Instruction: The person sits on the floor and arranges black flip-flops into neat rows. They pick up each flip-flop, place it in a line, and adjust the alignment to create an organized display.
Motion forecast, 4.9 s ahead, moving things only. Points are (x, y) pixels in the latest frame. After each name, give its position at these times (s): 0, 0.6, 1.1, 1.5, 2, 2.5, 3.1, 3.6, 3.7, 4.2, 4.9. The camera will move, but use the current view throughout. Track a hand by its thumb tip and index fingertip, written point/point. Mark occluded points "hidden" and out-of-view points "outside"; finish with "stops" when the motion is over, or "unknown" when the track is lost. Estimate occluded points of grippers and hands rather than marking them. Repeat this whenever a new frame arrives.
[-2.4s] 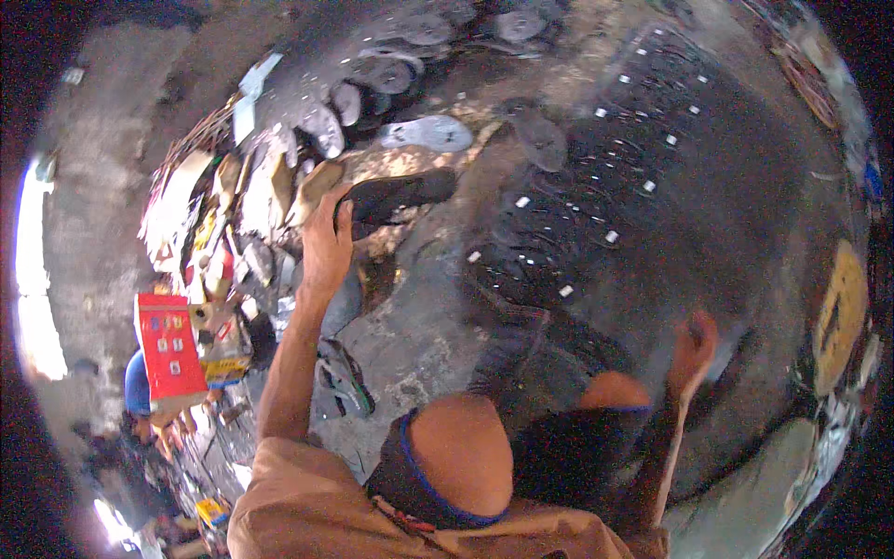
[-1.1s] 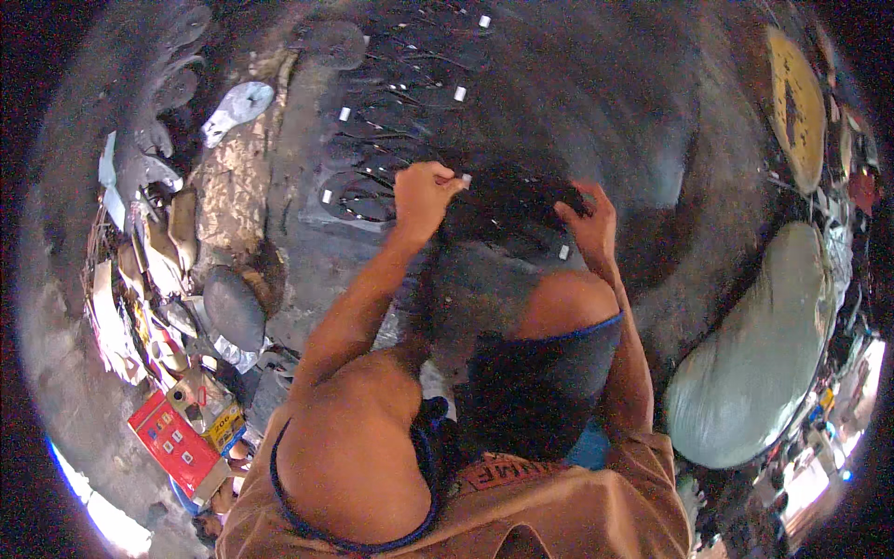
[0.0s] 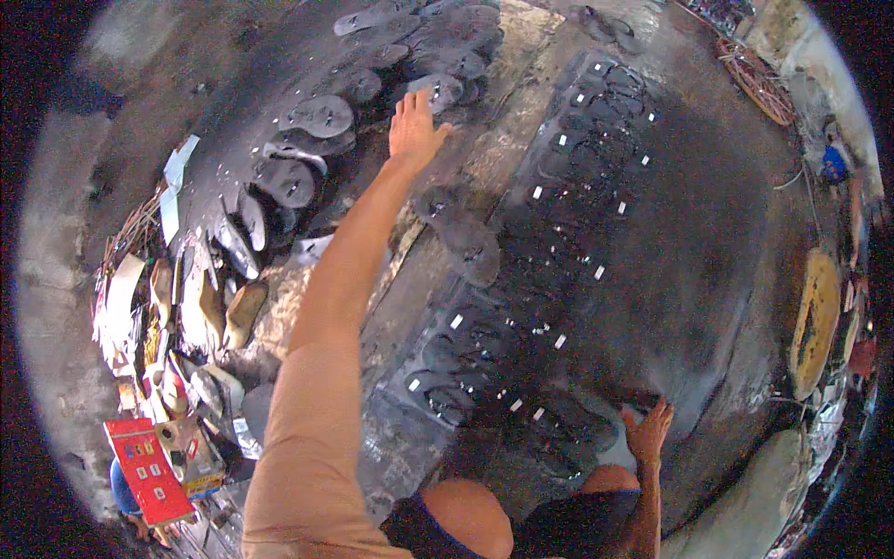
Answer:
black flip-flop: (436, 92) (417, 94) (624, 349) (585, 395) stops
black flip-flop: (461, 235) (461, 235) (461, 235) (461, 235) (461, 235) (461, 235) (660, 372) (626, 373) (615, 372) (613, 368) (623, 364)
left hand: (442, 128)/(423, 90) (414, 113)/(419, 89) (590, 324)/(584, 291) (551, 368)/(538, 358) (548, 365)/(535, 360) (548, 336)/(554, 307) (599, 345)/(602, 318) (577, 341)/(569, 332) (572, 342)/(562, 332) (567, 340)/(561, 326) (514, 276)/(510, 259)
right hand: (628, 417)/(664, 398) (651, 422)/(676, 403) (674, 369)/(679, 343) (623, 406)/(632, 390) (620, 405)/(629, 391) (636, 427)/(660, 417) (700, 431)/(707, 395) (653, 380)/(659, 365) (646, 376)/(654, 362) (637, 374)/(649, 362) (681, 400)/(709, 391)

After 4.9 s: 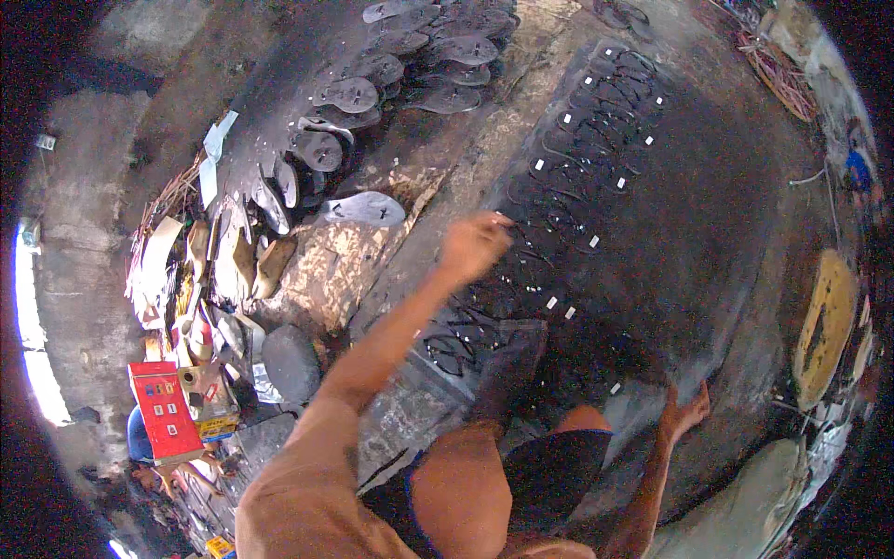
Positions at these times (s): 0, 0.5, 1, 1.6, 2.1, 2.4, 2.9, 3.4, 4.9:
black flip-flop: (440, 99) (432, 105) (635, 231) (624, 302) (636, 287) (614, 305) stops
black flip-flop: (363, 211) (363, 211) (363, 211) (363, 211) (363, 211) (363, 211) (363, 211) (363, 211) (649, 254)
left hand: (502, 243)/(500, 228) (423, 117)/(430, 101) (604, 220)/(625, 205) (592, 275)/(585, 252) (602, 271)/(596, 251) (577, 282)/(566, 267) (574, 280)/(574, 276) (425, 200)/(373, 200) (603, 233)/(604, 224)
right hand: (671, 384)/(701, 377) (665, 338)/(690, 333) (645, 258)/(653, 230) (663, 332)/(668, 322) (665, 324)/(670, 313) (642, 335)/(653, 323) (643, 334)/(654, 324) (693, 358)/(720, 355) (685, 286)/(688, 272)

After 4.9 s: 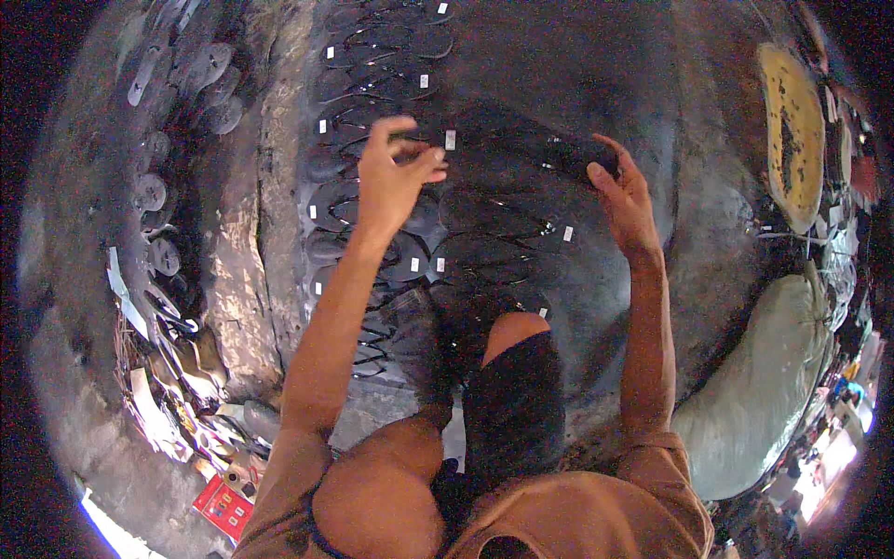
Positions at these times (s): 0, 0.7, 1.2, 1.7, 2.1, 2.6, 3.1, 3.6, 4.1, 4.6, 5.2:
black flip-flop: (517, 144) (517, 168) (508, 169) stops
black flip-flop: hidden hidden hidden (217, 64) (148, 41) (474, 46) (520, 109) (518, 139) (529, 135) (518, 133) (518, 133)
black flip-flop: hidden hidden hidden hidden (206, 61) (206, 61) (206, 61) (206, 61) (206, 61) (188, 84) (516, 10)
left hand: (437, 152)/(437, 139) (467, 175)/(457, 138) (474, 171)/(454, 129) (240, 46)/(205, 42) (156, 45)/(144, 37) (418, 51)/(418, 25) (455, 107)/(431, 99) (460, 126)/(445, 116) (456, 134)/(449, 127) (226, 61)/(197, 59) (457, 24)/(446, 15)
right hand: (590, 163)/(589, 138) (569, 180)/(586, 154) (569, 193)/(590, 160) (625, 244)/(629, 207) (648, 193)/(658, 176) (545, 25)/(545, 25) (589, 119)/(592, 107) (582, 152)/(588, 136) (577, 147)/(594, 122) (634, 138)/(661, 120) (587, 50)/(588, 40)

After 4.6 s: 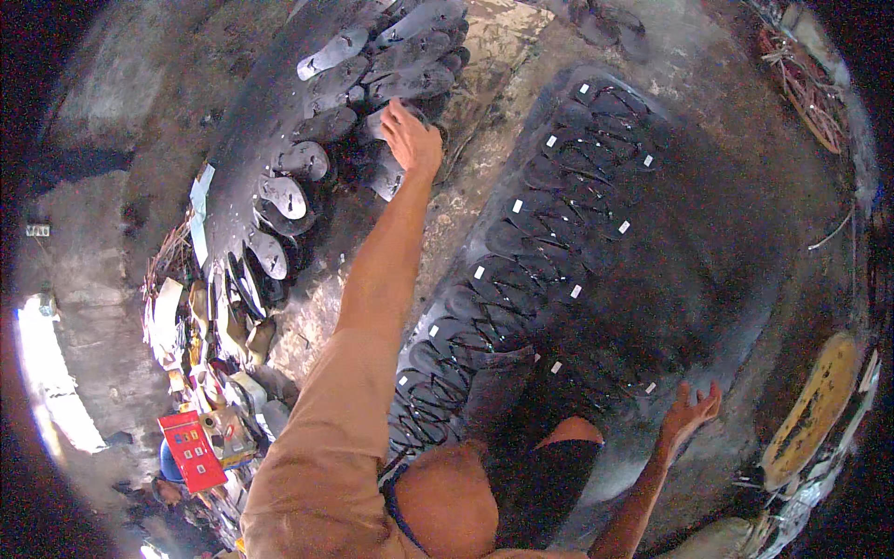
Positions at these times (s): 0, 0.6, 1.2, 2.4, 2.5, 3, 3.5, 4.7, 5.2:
black flip-flop: (384, 126) (677, 321) (643, 330) stops
black flip-flop: hidden hidden hidden (428, 54) (413, 52) (674, 208) (695, 278) (662, 300) (655, 302)
black flip-flop: hidden hidden hidden hidden hidden (414, 148) (414, 148) (414, 148) (433, 134)
left hand: (426, 121)/(401, 99) (635, 291)/(634, 269) (601, 294)/(597, 284) (452, 51)/(414, 31) (426, 44)/(402, 33) (658, 173)/(675, 155) (658, 268)/(651, 256) (628, 276)/(643, 271) (448, 156)/(429, 121)
right hand: (692, 388)/(719, 383) (699, 348)/(708, 327) (666, 339)/(678, 325) (695, 417)/(720, 407) (695, 419)/(722, 408) (726, 260)/(728, 241) (739, 305)/(736, 291) (693, 323)/(723, 312) (720, 357)/(744, 353)

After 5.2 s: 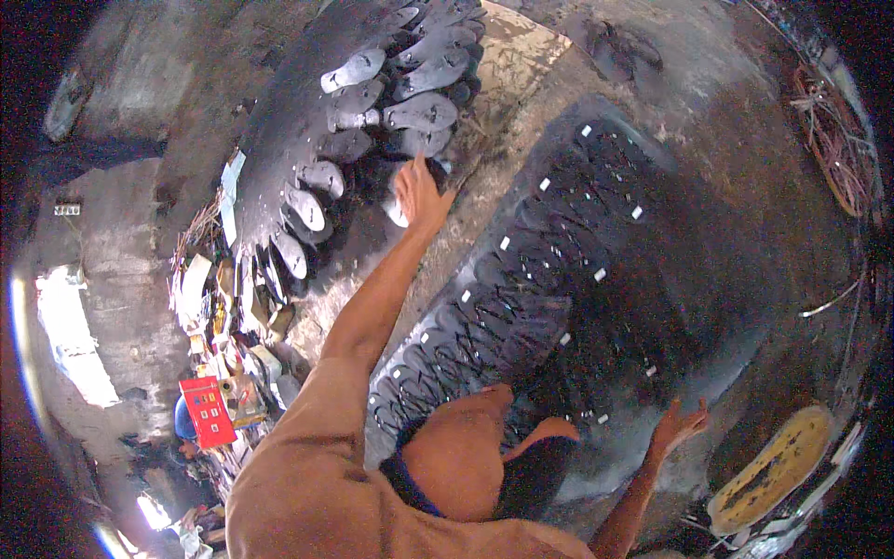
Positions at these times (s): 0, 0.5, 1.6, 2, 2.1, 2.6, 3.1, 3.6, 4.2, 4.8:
black flip-flop: (423, 175) (420, 188) (647, 308) (659, 315) (650, 310) stops
black flip-flop: hidden (437, 164) (437, 164) (437, 164) (437, 164) (439, 166) (436, 183) (454, 169) (672, 276) (671, 274)
left hand: (438, 191)/(421, 158) (397, 200)/(392, 175) (606, 285)/(600, 271) (607, 272)/(599, 263) (546, 228)/(529, 216) (416, 192)/(406, 169) (416, 193)/(418, 166) (433, 199)/(432, 166) (632, 252)/(627, 250) (635, 246)/(623, 227)
right hand: (680, 397)/(704, 397) (669, 375)/(693, 371) (667, 334)/(681, 320) (676, 335)/(714, 329) (700, 344)/(734, 344) (707, 336)/(735, 333) (701, 347)/(726, 341) (696, 343)/(720, 337) (716, 297)/(717, 283) (705, 311)/(711, 303)

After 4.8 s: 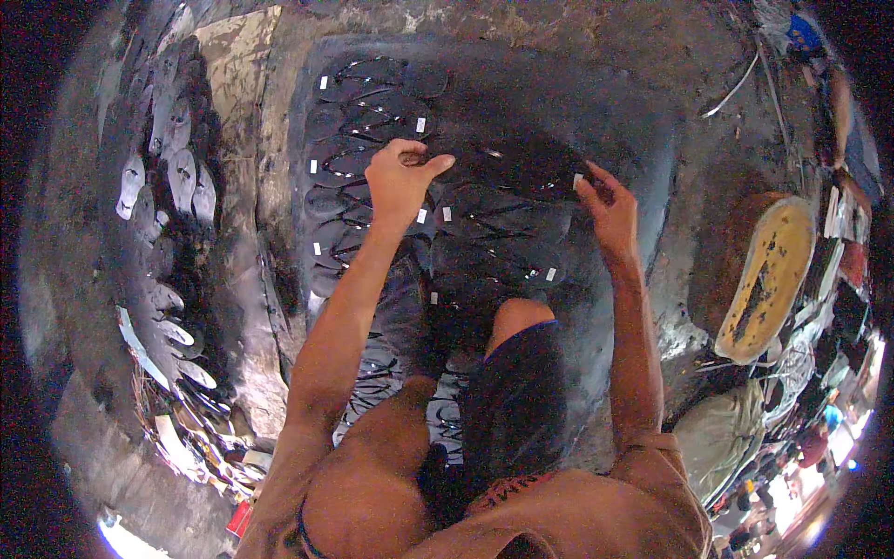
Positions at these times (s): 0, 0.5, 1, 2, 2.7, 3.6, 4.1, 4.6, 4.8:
black flip-flop: hidden hidden (279, 284) (507, 117) (506, 125) stops
black flip-flop: hidden hidden (199, 199) (199, 199) (199, 199) (201, 202) (375, 200) (482, 159) (485, 174)
left hand: (447, 160)/(423, 148) (450, 171)/(432, 158) (299, 302)/(266, 287) (450, 120)/(434, 99) (449, 140)/(449, 122) (217, 231)/(199, 220) (354, 244)/(347, 220) (415, 188)/(411, 159) (411, 183)/(410, 165)
right hand: (580, 179)/(586, 163) (569, 179)/(578, 167) (633, 198)/(661, 188) (564, 129)/(571, 109) (566, 132)/(586, 109) (615, 192)/(639, 170) (562, 188)/(571, 168) (550, 159)/(561, 129) (555, 188)/(556, 139)

